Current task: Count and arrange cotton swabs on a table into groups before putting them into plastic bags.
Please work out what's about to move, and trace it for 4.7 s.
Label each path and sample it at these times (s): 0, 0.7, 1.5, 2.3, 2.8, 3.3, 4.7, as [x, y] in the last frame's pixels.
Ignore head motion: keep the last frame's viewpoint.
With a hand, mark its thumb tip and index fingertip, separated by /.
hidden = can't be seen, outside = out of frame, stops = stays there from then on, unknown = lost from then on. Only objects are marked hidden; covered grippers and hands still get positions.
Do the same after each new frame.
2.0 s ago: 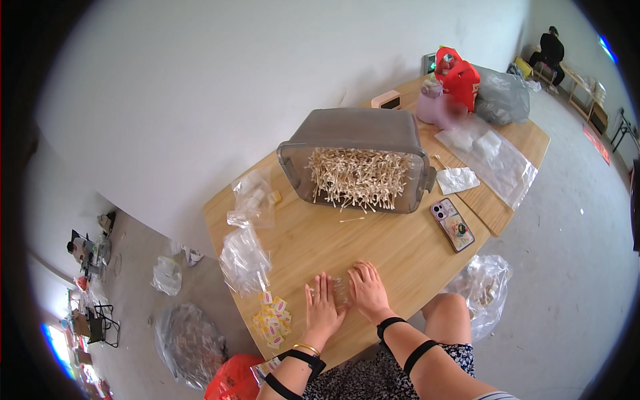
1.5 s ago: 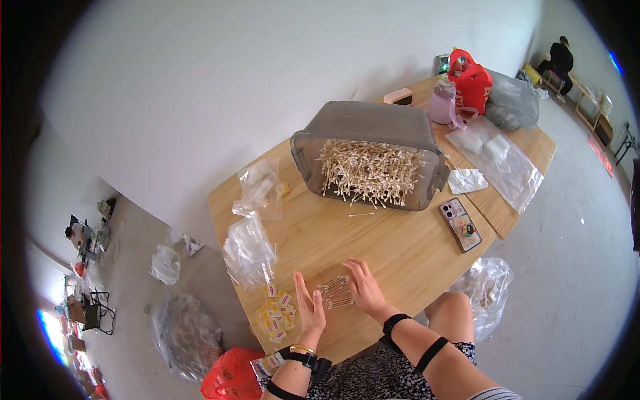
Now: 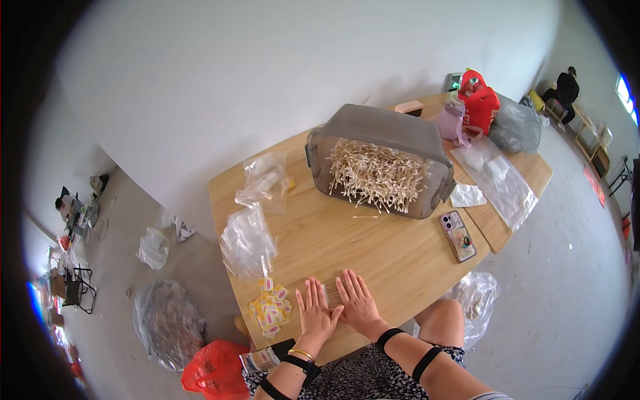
first bunch of cotton swabs: [332, 294] [333, 296] [334, 297] [304, 337] [289, 347] [287, 347] [267, 351]
small clear plastic bag with label: [259, 360] [259, 360] [259, 360] [264, 356] [274, 353] [271, 353] [262, 355]
left hand: [344, 305]/[317, 282] [337, 284]/[325, 265] [340, 309]/[317, 286] [247, 350]/[236, 343] [253, 340]/[267, 349] [248, 344]/[260, 350] [269, 349]/[268, 346]
right hand: [333, 308]/[339, 277] [330, 309]/[338, 278] [336, 312]/[342, 279] [307, 346]/[303, 320] [297, 355]/[289, 333] [293, 361]/[290, 331] [291, 348]/[283, 342]

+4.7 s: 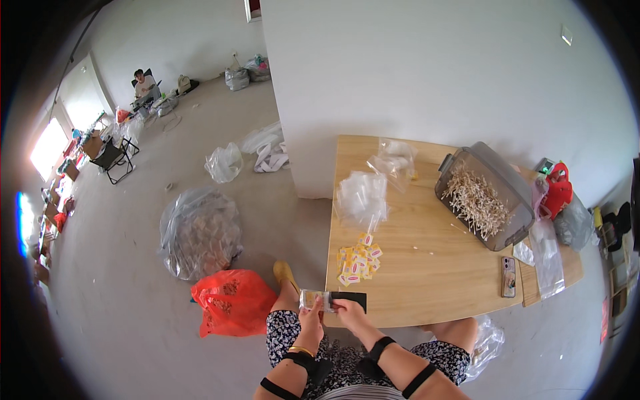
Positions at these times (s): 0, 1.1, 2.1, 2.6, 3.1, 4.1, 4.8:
first bunch of cotton swabs: [314, 300] [288, 295] [408, 319] [404, 319] [405, 314] [392, 320] [397, 316]
small clear plastic bag with label: [315, 300] [286, 298] [421, 339] [415, 347] [416, 344] [410, 340] [414, 331]
left hand: [319, 298]/[316, 296] [288, 296]/[291, 290] [407, 320]/[404, 309] [403, 315]/[391, 307] [408, 311]/[387, 312] [390, 309]/[392, 304] [396, 302]/[396, 299]
right hand: [340, 306]/[334, 298] [306, 299]/[306, 295] [419, 325]/[419, 318] [423, 327]/[423, 324] [422, 310]/[422, 306] [411, 306]/[407, 302] [412, 300]/[410, 298]

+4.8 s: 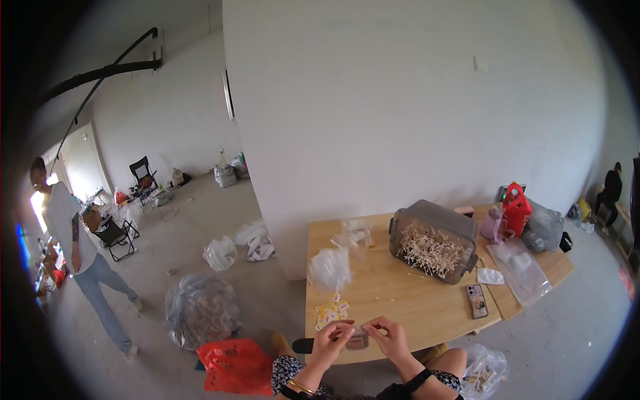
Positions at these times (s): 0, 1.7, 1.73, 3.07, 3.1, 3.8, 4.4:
left hand: [351, 329]/[352, 329] [366, 345]/[364, 342] [365, 345]/[363, 341] [328, 323]/[334, 323] [331, 324]/[336, 324] [354, 336]/[355, 338] [359, 336]/[356, 336]
right hand: [366, 328]/[365, 327] [367, 348]/[372, 346] [367, 347]/[371, 345] [361, 328]/[357, 328] [362, 326]/[358, 326] [365, 337]/[368, 338] [376, 338]/[381, 336]

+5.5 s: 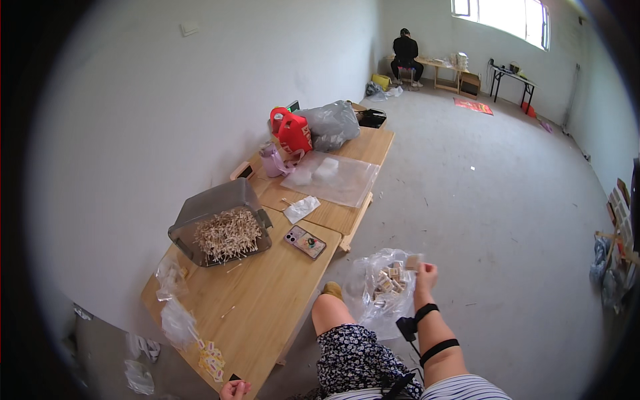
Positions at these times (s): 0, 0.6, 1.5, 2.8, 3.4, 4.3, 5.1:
small empty clear plastic bag: hidden hidden hidden [190, 359] [250, 385] [246, 399] outside
left hand: [242, 383]/[243, 381] [266, 387]/[254, 381] [246, 382]/[237, 379] [200, 367]/[200, 368] [243, 384]/[244, 386] outside outside
right hand: [416, 262]/[418, 264] [384, 300]/[384, 299] [264, 330]/[268, 329] [247, 339]/[250, 338] [245, 377]/[249, 376] [251, 392]/[253, 392] [269, 373]/[273, 374]

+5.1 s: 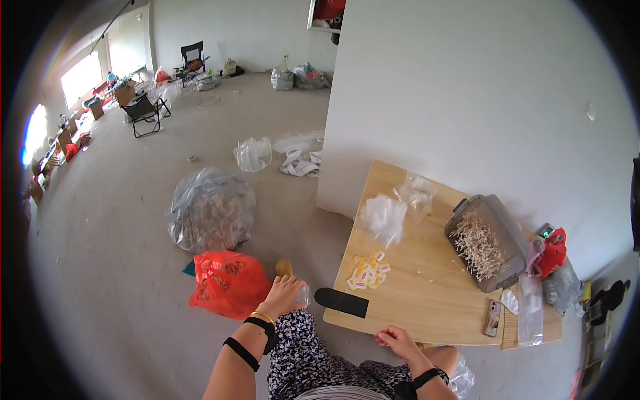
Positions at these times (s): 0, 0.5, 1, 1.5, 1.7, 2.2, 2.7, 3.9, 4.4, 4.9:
small empty clear plastic bag: [301, 295] [317, 299] [332, 299] [322, 303] [322, 303] [322, 303] hidden [325, 294] stops
left hand: [303, 306]/[304, 286] [314, 307]/[318, 287] [337, 311]/[344, 289] outside unknown
right hand: [379, 333]/[376, 336] [375, 333]/[372, 335] [375, 331]/[372, 333] [406, 319]/[407, 317] [404, 321]/[405, 320] [411, 328]/[412, 327] [403, 326]/[404, 323] [412, 313]/[412, 314] [435, 297]/[435, 297] [467, 269]/[479, 260]

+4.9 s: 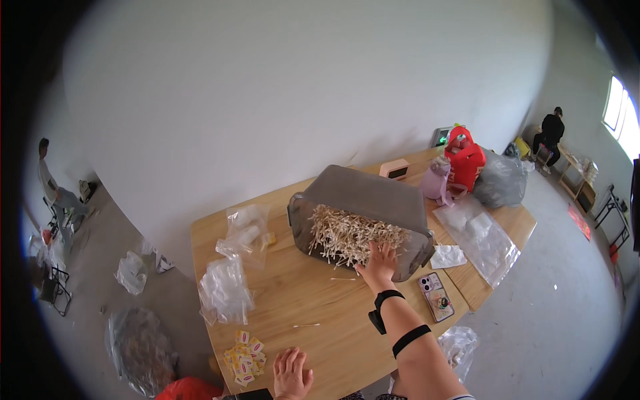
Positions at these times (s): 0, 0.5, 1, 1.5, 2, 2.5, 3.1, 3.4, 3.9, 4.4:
second bunch of cotton swabs: hidden [371, 264] [327, 312] [329, 311] [326, 313] [311, 320] [325, 332] [317, 342] [323, 335] [319, 337]
left hand: [311, 373]/[304, 357] [311, 374]/[304, 357] [312, 372]/[305, 355] [314, 371]/[307, 356] [315, 371]/[309, 356] [314, 370]/[306, 354] [325, 367]/[320, 349] [319, 366]/[317, 351] [316, 370]/[304, 351] [322, 363]/[301, 329]
right hand: [364, 263]/[371, 245] [369, 268]/[372, 257] [338, 319]/[338, 303] [334, 342]/[344, 328] [331, 322]/[335, 312] [304, 317]/[306, 311] [307, 339]/[306, 336] [318, 338]/[316, 334] [362, 330]/[364, 317] [358, 332]/[360, 318]

